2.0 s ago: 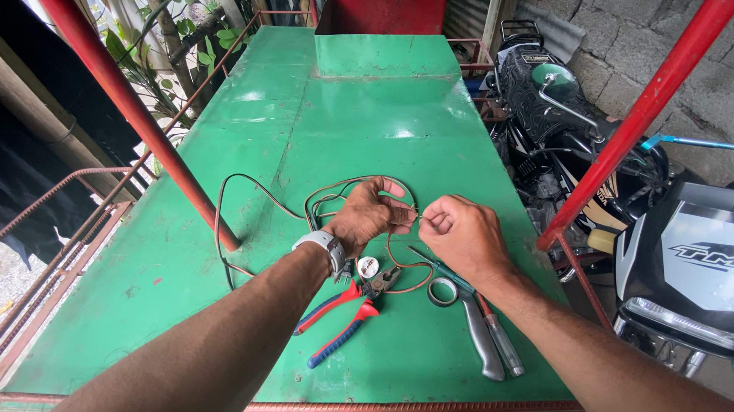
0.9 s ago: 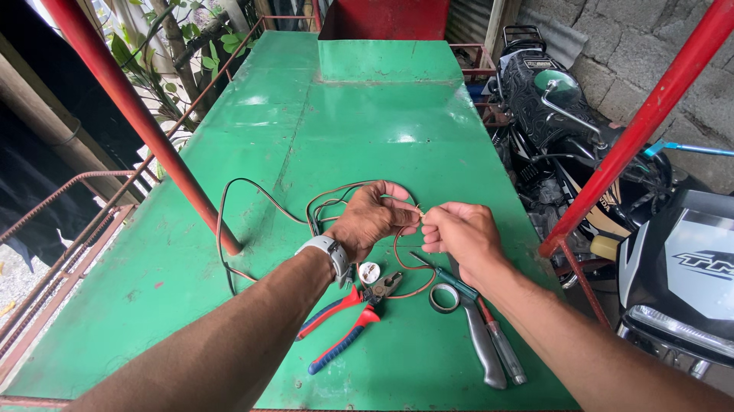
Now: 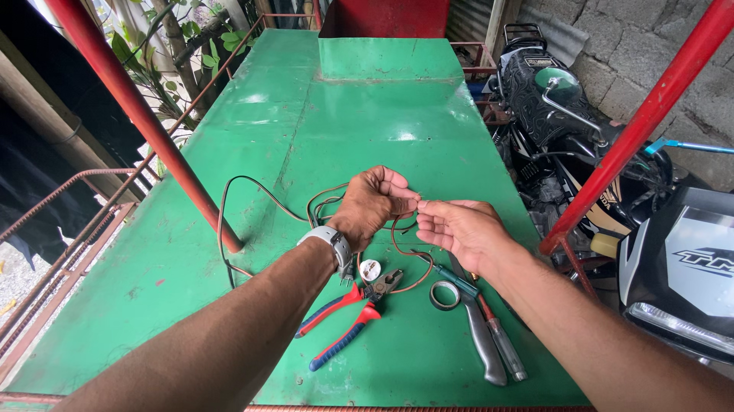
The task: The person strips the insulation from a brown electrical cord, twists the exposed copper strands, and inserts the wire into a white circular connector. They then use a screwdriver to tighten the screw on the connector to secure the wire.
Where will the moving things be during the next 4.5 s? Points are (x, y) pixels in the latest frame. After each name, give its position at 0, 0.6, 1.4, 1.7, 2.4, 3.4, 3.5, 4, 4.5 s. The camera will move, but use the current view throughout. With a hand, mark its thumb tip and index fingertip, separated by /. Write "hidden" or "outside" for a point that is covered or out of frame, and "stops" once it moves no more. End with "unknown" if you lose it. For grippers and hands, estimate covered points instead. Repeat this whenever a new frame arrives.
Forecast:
brown electrical cord: (314, 217) (314, 216) (333, 204) (328, 205) (312, 216) stops
left hand: (411, 204)/(406, 185) (402, 208)/(402, 205) (369, 228)/(362, 220) (369, 231)/(361, 224) (401, 225)/(396, 224) (408, 212)/(406, 212) (407, 212)/(406, 212) (403, 209)/(404, 208) (400, 205)/(404, 205)
right hand: (424, 205)/(422, 205) (417, 212)/(414, 212) (414, 271)/(405, 266) (408, 269)/(409, 266) (410, 216)/(410, 220) (420, 208)/(418, 209) stops

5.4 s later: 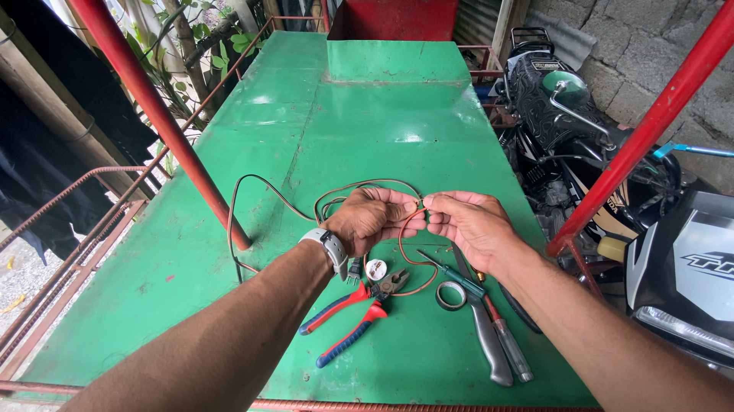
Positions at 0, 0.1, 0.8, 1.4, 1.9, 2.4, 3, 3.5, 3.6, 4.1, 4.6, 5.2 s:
left hand: (413, 204)/(416, 205) (413, 203)/(416, 204) (415, 204)/(416, 204) (425, 216)/(420, 218) (422, 216)/(419, 215) (419, 209)/(419, 206) (420, 202)/(419, 202) (415, 201)/(417, 203) (417, 201)/(419, 203) (408, 193)/(410, 192) (420, 206)/(422, 205) (426, 209)/(424, 208)
right hand: (431, 200)/(430, 200) (431, 201)/(430, 201) (442, 192)/(436, 201) (435, 206)/(436, 211) (436, 213)/(428, 212) (429, 208)/(427, 203) (441, 200)/(434, 198) (452, 192)/(444, 191) (450, 193)/(443, 190) (433, 199)/(425, 196) (437, 196)/(439, 179) (437, 204)/(437, 186)

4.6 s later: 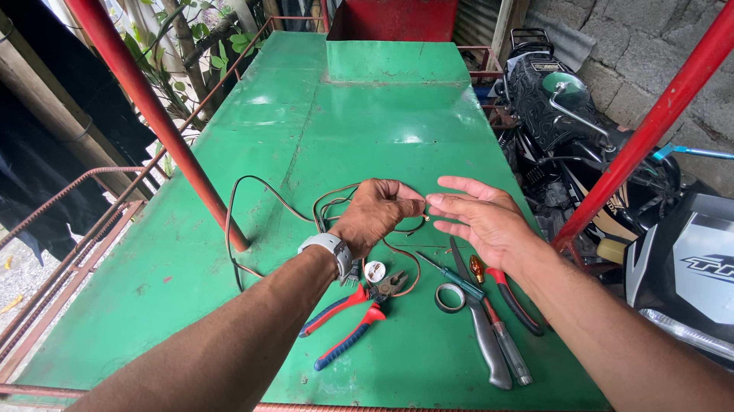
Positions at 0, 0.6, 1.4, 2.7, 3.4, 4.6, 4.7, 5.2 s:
right hand: (437, 199)/(440, 181) (437, 206)/(437, 188) (441, 208)/(437, 205) (433, 206)/(431, 198) (436, 211)/(434, 204) (435, 214)/(441, 210) stops

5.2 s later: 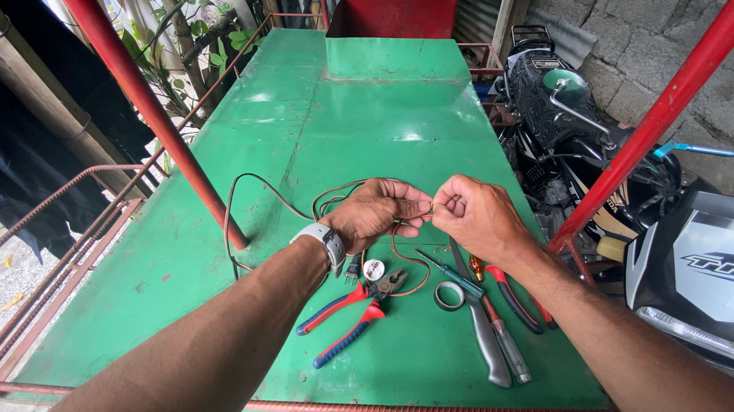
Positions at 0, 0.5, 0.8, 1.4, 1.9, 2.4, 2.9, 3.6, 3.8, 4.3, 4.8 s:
left hand: (429, 205)/(430, 206) (426, 216)/(427, 214) (427, 219)/(428, 217) (423, 218)/(423, 218) (426, 225)/(425, 223) (426, 227)/(430, 223) (422, 223)/(424, 221) (422, 226)/(423, 225) (422, 225)/(427, 220) (423, 219)/(426, 218) (423, 216)/(424, 216)
right hand: (436, 210)/(442, 207) (438, 214)/(441, 224) (438, 214)/(445, 218) (434, 220)/(430, 210) (436, 222)/(436, 217) (439, 223)/(446, 228) (435, 230)/(436, 217) (432, 225)/(431, 229) (436, 221)/(440, 228) (443, 216)/(443, 220) (433, 217)/(434, 211)

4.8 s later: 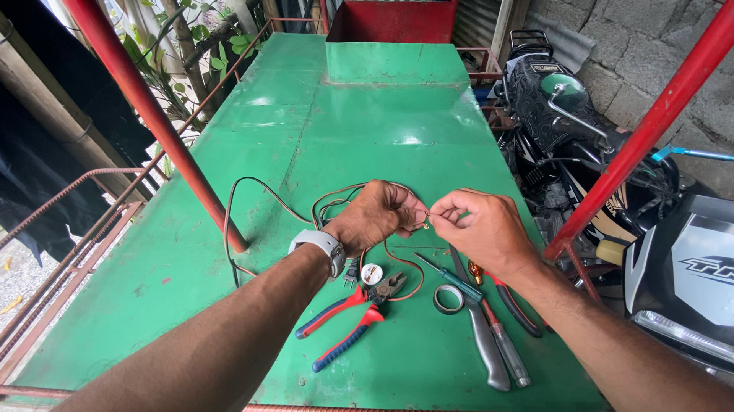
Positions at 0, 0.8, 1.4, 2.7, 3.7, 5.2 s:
right hand: (434, 219)/(435, 213) (451, 213)/(438, 218) (433, 216)/(436, 213) (433, 218)/(436, 214) (432, 227)/(440, 213) (433, 222)/(434, 230)

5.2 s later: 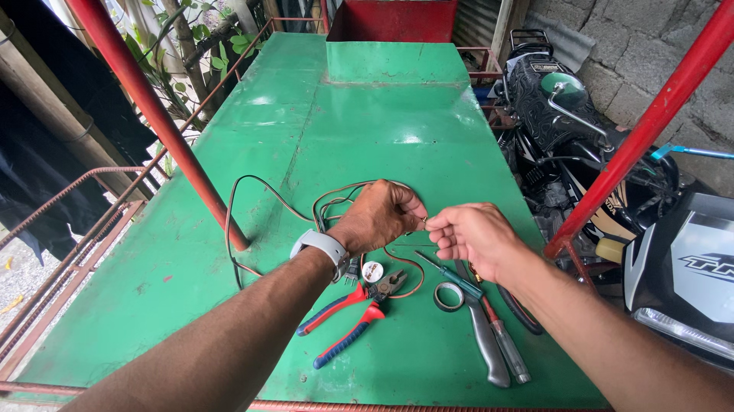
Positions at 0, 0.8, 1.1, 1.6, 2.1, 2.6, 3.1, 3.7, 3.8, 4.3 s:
right hand: (434, 221)/(434, 228) (430, 227)/(427, 231) (433, 224)/(431, 232) (431, 226)/(428, 231) (437, 217)/(433, 222) (431, 222)/(428, 223) (436, 216)/(429, 219) (437, 220)/(433, 214) (437, 219)/(433, 214) (432, 216)/(429, 201)

